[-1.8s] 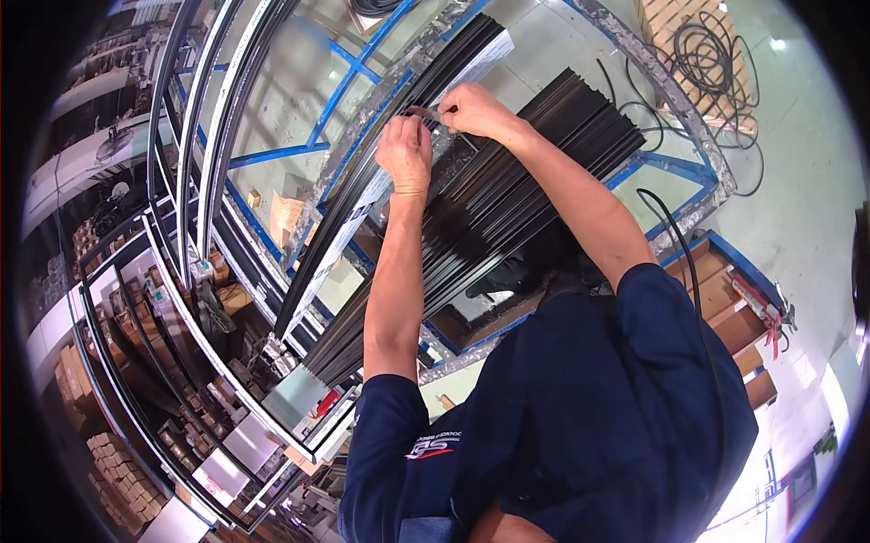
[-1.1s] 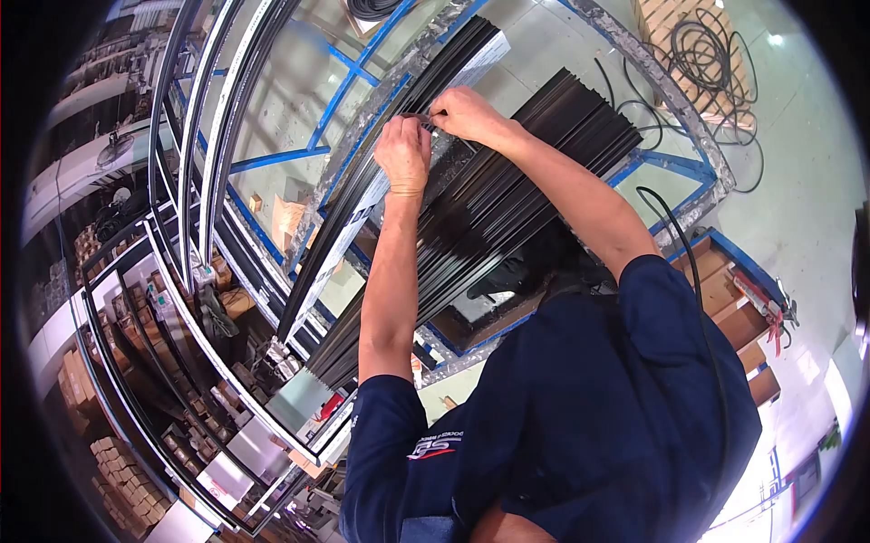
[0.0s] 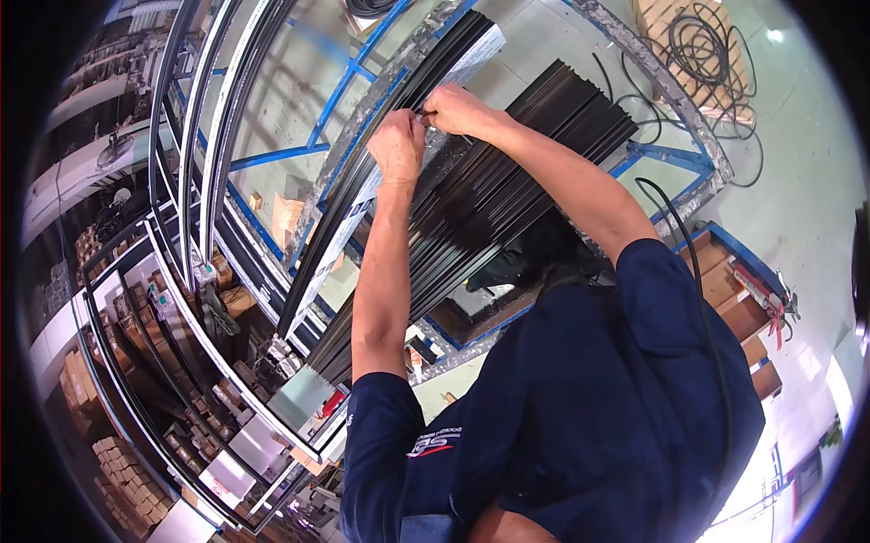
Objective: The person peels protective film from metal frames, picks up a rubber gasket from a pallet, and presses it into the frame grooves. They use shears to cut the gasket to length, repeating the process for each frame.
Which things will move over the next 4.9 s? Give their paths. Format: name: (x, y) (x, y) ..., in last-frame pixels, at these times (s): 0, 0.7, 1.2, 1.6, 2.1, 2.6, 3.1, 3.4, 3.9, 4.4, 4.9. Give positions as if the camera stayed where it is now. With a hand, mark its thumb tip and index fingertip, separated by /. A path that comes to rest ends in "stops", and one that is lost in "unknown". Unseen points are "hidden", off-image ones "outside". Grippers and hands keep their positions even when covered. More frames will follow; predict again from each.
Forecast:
flat metal blade: (421, 115) (393, 130) (380, 143) (368, 161) (354, 191) (346, 201) (397, 220) (465, 280) hidden hidden hidden
strip of protective film: hidden (410, 144) (405, 165) (393, 190) (379, 232) (371, 283) (375, 281) (382, 279) (379, 339) (427, 369) (418, 374)
left hand: (416, 119)/(412, 118) (409, 151)/(409, 152) (409, 176)/(409, 178) (407, 202)/(407, 205) (399, 250)/(399, 250) (381, 314)/(379, 317) (393, 302)/(390, 302) (392, 293)/(390, 293) (393, 357)/(388, 354) (433, 375)/(433, 375) (421, 372)/(421, 369)
right hand: (427, 121)/(432, 119) (413, 134)/(418, 132) (395, 150)/(404, 150) (382, 169)/(390, 169) (367, 197)/(373, 195) (357, 208)/(362, 207) (411, 236)/(416, 236) (480, 288)/(483, 285) (514, 314)/(506, 305) (433, 377)/(426, 364) (421, 386)/(418, 381)

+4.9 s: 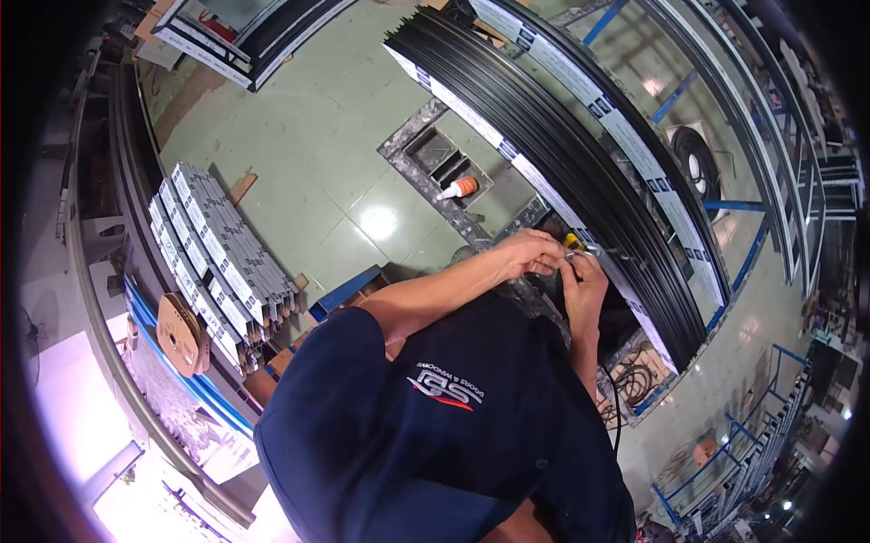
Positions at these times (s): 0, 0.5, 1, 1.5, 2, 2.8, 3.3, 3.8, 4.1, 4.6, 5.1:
strip of protective film: (574, 255) (648, 246) (688, 298) (710, 324) (719, 415) (714, 399) (696, 390) (698, 382) (696, 391) (685, 405) (685, 410)
long black metal profile: (555, 186) (555, 186) (547, 182) (550, 190) (567, 212) (624, 268) stops
left hand: (561, 251)/(560, 249) (538, 186)/(550, 154) (536, 182)/(543, 158) (536, 182)/(546, 156) (546, 184)/(557, 159) (693, 385)/(705, 361) (700, 389)/(696, 387) (697, 376)/(692, 377) (701, 387)/(695, 386) (687, 397)/(679, 403) (689, 408)/(690, 407)
right hand: (565, 262)/(568, 256) (632, 249)/(626, 258) (685, 295)/(680, 299) (710, 321)/(707, 328) (723, 416)/(724, 412) (715, 405)/(714, 396) (694, 395)/(692, 394) (701, 389)/(692, 389) (703, 391)/(692, 395) (680, 412)/(682, 406) (696, 416)/(691, 410)

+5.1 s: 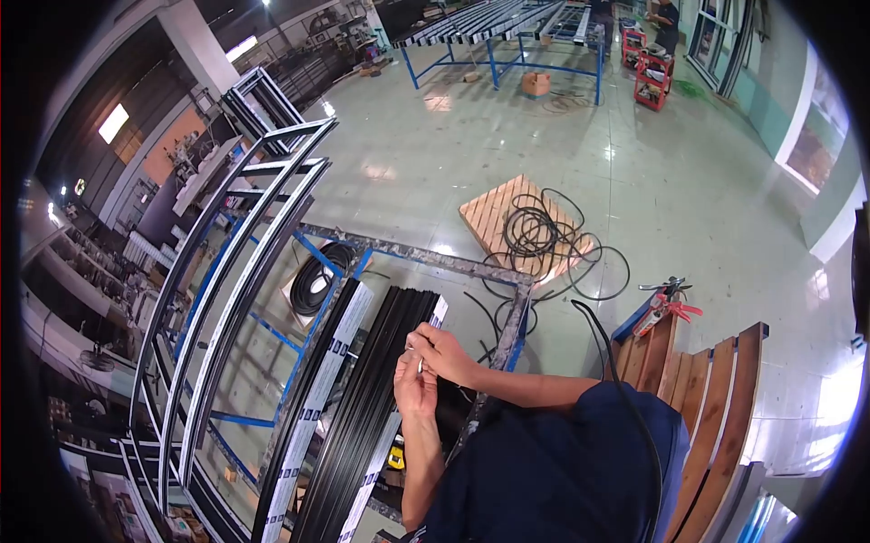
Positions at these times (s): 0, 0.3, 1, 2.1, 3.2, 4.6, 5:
long black metal profile: (379, 421) (379, 421) (379, 421) (379, 421) (379, 421) (385, 464) (402, 450)
long black metal profile: (362, 414) (362, 414) (362, 414) (362, 414) (362, 414) (362, 414) (379, 430)
left hand: (414, 353)/(413, 351) (446, 307)/(448, 305) (390, 322)/(419, 295) (300, 353)/(315, 312) (384, 454)/(362, 451) (368, 501)/(346, 491) (346, 494)/(323, 485)
right hand: (412, 340)/(415, 343) (444, 298)/(437, 296) (392, 315)/(374, 306) (351, 382)/(328, 340) (444, 330)/(439, 315) (415, 400)/(392, 392) (392, 395)/(372, 382)

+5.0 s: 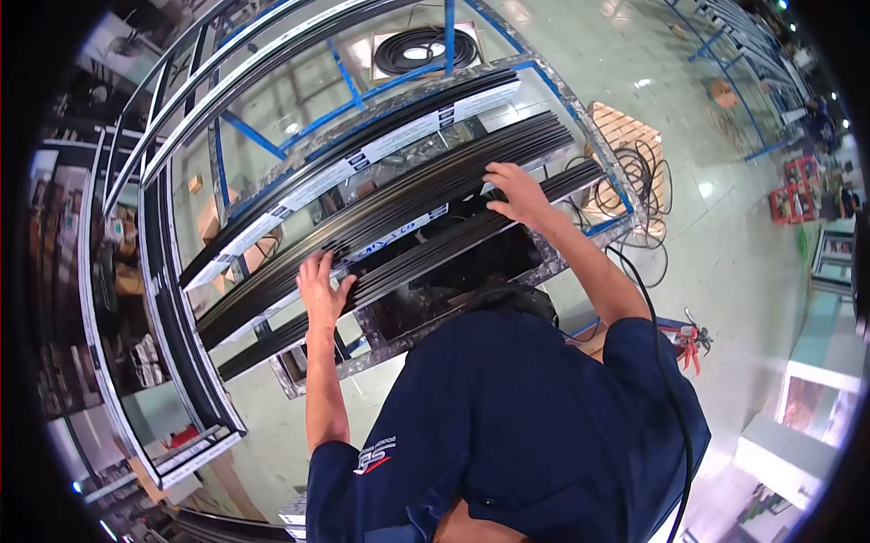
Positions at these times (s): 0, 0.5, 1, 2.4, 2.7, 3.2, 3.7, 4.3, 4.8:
long black metal profile: (401, 221) (405, 219) (394, 229) (423, 223) stops
left hand: (351, 279)/(333, 254) (338, 269)/(323, 245) (339, 276)/(327, 250) (316, 183)/(304, 147) (328, 187)/(320, 163) (340, 186)/(328, 152) (419, 222)/(411, 198) (641, 215)/(639, 192) (623, 159)/(617, 150)
right hand: (493, 207)/(487, 179) (490, 186)/(482, 167) (492, 192)/(479, 168) (475, 185)/(480, 152) (616, 193)/(630, 185) (760, 342)/(759, 328) (731, 381)/(735, 372) (743, 310)/(742, 306) (695, 222)/(691, 220)

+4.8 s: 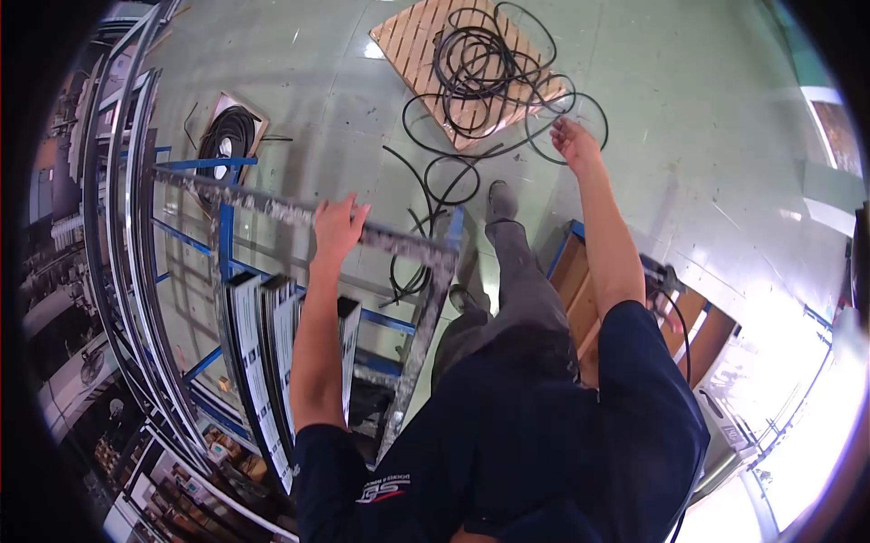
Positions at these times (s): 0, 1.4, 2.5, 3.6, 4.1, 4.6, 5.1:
long black rubber gasket: (478, 64) (465, 81) (463, 48) (237, 374) (207, 453) (246, 475) (249, 470)
left hand: (367, 209)/(356, 197) (364, 181)/(357, 195) (363, 180)/(355, 184) (227, 489)/(230, 478) (241, 525)/(242, 519) (271, 520)/(271, 519) (274, 502)/(277, 502)
right hand: (565, 119)/(558, 120) (477, 130)/(480, 137) (505, 85)/(509, 84) (245, 360)/(253, 350) (155, 349)/(160, 327) (216, 372)/(218, 365) (231, 374)/(232, 363)

